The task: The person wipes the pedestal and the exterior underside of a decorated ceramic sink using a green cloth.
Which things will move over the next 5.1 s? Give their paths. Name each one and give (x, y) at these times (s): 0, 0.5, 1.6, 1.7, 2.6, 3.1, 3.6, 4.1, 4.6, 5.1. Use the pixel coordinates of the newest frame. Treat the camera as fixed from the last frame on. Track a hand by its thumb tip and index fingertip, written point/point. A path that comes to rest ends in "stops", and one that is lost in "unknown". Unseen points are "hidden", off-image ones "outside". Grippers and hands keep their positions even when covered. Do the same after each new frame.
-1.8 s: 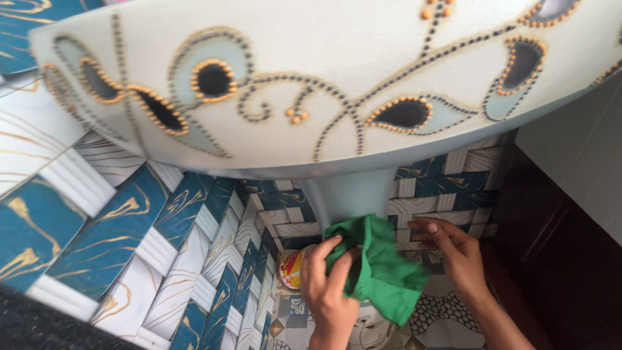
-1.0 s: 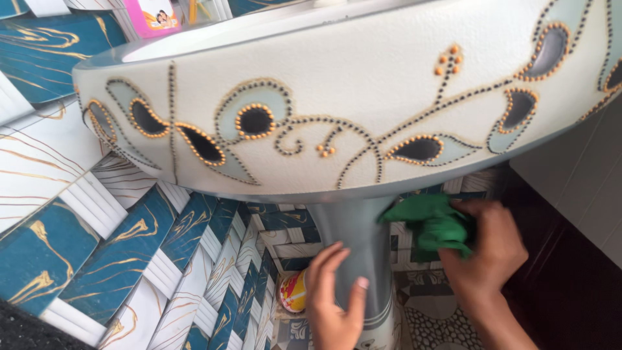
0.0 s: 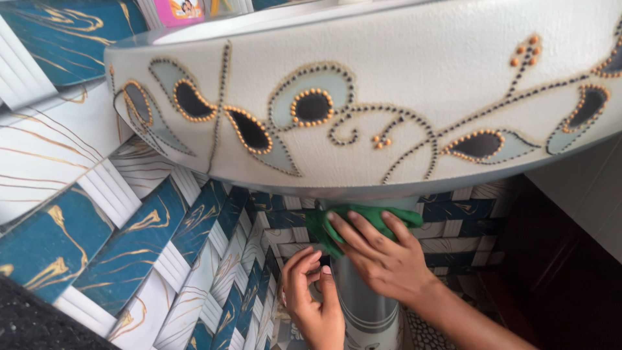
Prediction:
green cloth: (362, 222) (425, 214) outside outside (417, 97) (372, 250) (422, 219) (409, 239) (403, 284) (400, 252)
left hand: (325, 268)/(317, 252) (322, 270)/(316, 256) (333, 285)/(332, 268) (334, 284)/(334, 267) (332, 281)/(331, 262) (366, 288)/(351, 258) (365, 278)/(352, 241) (353, 276)/(352, 237) stops
right hand: (348, 247)/(334, 229) (441, 198)/(445, 175) outside outside (374, 161)/(401, 130) (359, 283)/(343, 265) (421, 232)/(437, 207) (420, 241)/(407, 236) (403, 274)/(397, 277) (401, 258)/(406, 239)

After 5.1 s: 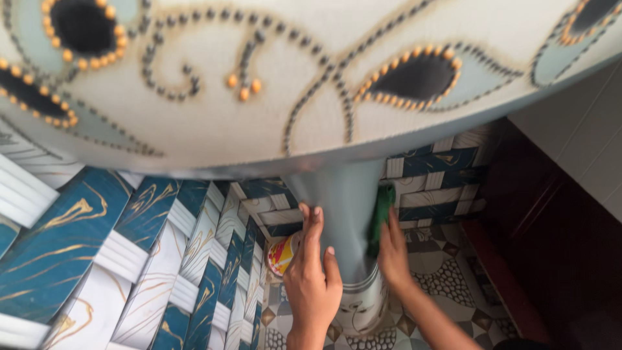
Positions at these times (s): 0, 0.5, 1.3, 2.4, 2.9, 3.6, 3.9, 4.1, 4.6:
green cloth: (381, 216) (378, 216) (313, 244) (250, 176) (308, 250) (299, 223) (309, 271) (319, 292) (299, 236)
left hand: (325, 251)/(314, 209) (321, 249)/(313, 209) (252, 247)/(245, 224) (256, 172)/(269, 153) (309, 255)/(314, 252) (301, 237)/(309, 233) (314, 278)/(317, 276) (324, 294)/(328, 297) (324, 263)/(309, 249)
right hand: (382, 223)/(387, 201) (383, 226)/(381, 214) (328, 268)/(312, 254) (348, 260)/(380, 195) (348, 258)/(370, 193) (348, 256)/(370, 195) (349, 257)/(370, 195) (351, 257)/(373, 195) (357, 255)/(374, 195)

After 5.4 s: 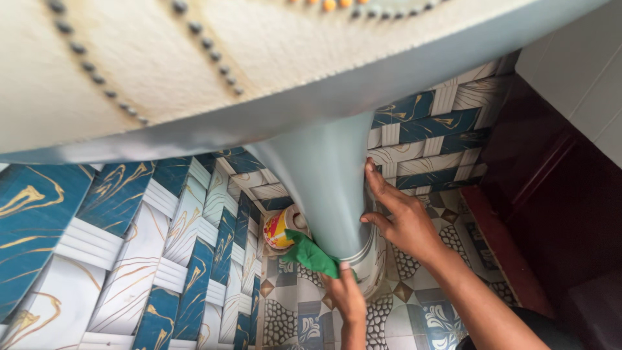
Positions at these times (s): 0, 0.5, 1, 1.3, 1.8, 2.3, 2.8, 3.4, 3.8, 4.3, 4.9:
green cloth: (311, 255) (316, 256) (322, 262) (321, 259) (330, 262) (329, 255) (330, 264) (381, 247) (329, 234) (343, 222) (377, 212)
left hand: (339, 262)/(332, 261) (331, 260)/(323, 255) (358, 258)/(324, 253) (361, 253)/(323, 247) (368, 258)/(335, 254) (368, 251)/(331, 255) (359, 256)/(337, 266) (381, 254)/(365, 243) (334, 242)/(310, 229) (342, 228)/(322, 214) (380, 255)/(375, 221)
right hand: (362, 220)/(367, 163) (363, 222)/(366, 163) (362, 220)/(366, 162) (361, 219)/(366, 162) (363, 219)/(369, 162) (364, 223)/(370, 163) (364, 224)/(371, 163) (383, 206)/(379, 177) (343, 266)/(339, 236) (356, 268)/(354, 232) (384, 205)/(387, 201)

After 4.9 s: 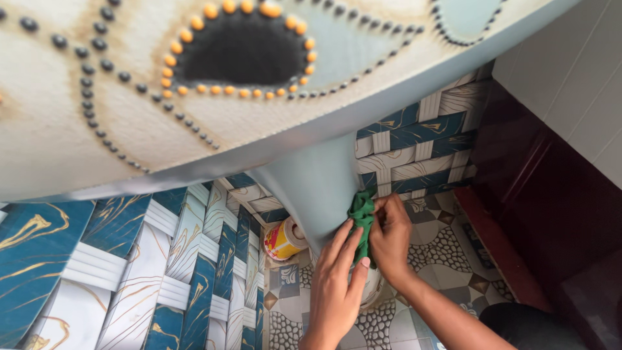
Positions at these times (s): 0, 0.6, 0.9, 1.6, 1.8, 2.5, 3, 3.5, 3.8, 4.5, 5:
green cloth: (363, 219) (363, 263) (353, 254) (358, 242) (348, 244) (353, 239) (350, 263) (359, 259) (381, 220) (392, 213) (361, 245)
left hand: (365, 259)/(359, 228) (315, 251)/(311, 231) (318, 250)/(311, 230) (324, 255)/(318, 235) (324, 254)/(317, 235) (324, 257)/(317, 238) (320, 255)/(314, 238) (320, 260)/(315, 243) (316, 259)/(313, 245) (360, 270)/(355, 263) (346, 260)/(335, 234)
right hand: (371, 211)/(374, 208) (371, 228)/(381, 231) (366, 233)/(368, 229) (370, 226)/(365, 214) (351, 241)/(366, 216) (349, 253)/(365, 206) (329, 294)/(363, 252) (359, 264)/(370, 230) (388, 217)/(379, 192) (399, 190)/(377, 188) (365, 236)/(353, 225)

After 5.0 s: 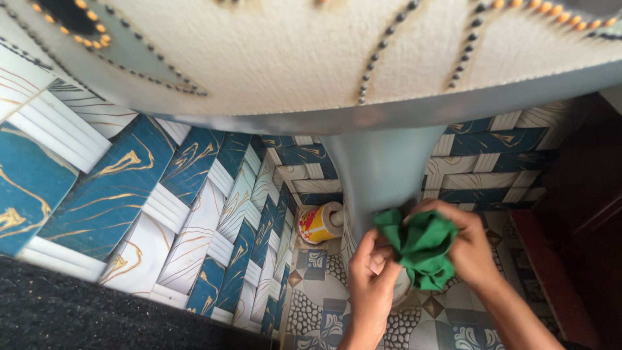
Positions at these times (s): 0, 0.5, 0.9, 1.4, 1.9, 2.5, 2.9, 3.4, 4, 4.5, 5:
green cloth: (420, 245) (406, 252) (412, 265) (474, 194) (418, 246) (426, 231) (416, 242) (416, 248) (438, 223) (431, 231) (428, 227)
left hand: (404, 257)/(394, 229) (405, 256)/(387, 230) (394, 257)/(390, 239) (392, 248)/(372, 221) (383, 253)/(362, 216) (382, 251)/(366, 215) (381, 250)/(363, 215) (381, 249)/(362, 213) (377, 254)/(362, 220) stops
right hand: (424, 237)/(414, 224) (414, 250)/(395, 228) (413, 274)/(393, 223) (458, 212)/(507, 176) (407, 264)/(405, 254) (414, 252)/(410, 237) (394, 266)/(407, 252) (400, 261)/(407, 252) (429, 231)/(427, 221) (436, 224)/(416, 223) (428, 229)/(441, 204)

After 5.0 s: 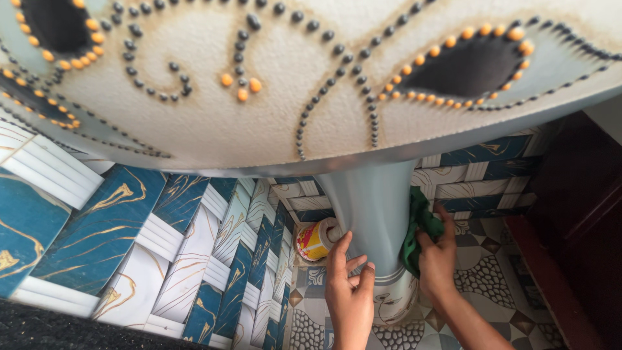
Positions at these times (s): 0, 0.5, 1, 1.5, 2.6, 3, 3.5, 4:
green cloth: (420, 231) (426, 233) (413, 239) (412, 239) (415, 207) (421, 193) (420, 206) (413, 251)
left hand: (370, 266)/(349, 229) (372, 266)/(352, 234) (418, 281)/(377, 231) (414, 279)/(365, 241) (372, 262)/(355, 229) (374, 259)/(350, 226) (375, 262)/(339, 221) (371, 263)/(335, 221)
right hand: (420, 233)/(431, 207) (435, 229)/(429, 194) (418, 242)/(412, 200) (422, 236)/(408, 198) (406, 230)/(414, 206) (422, 216)/(422, 195) (438, 194)/(421, 178) (416, 246)/(411, 245)

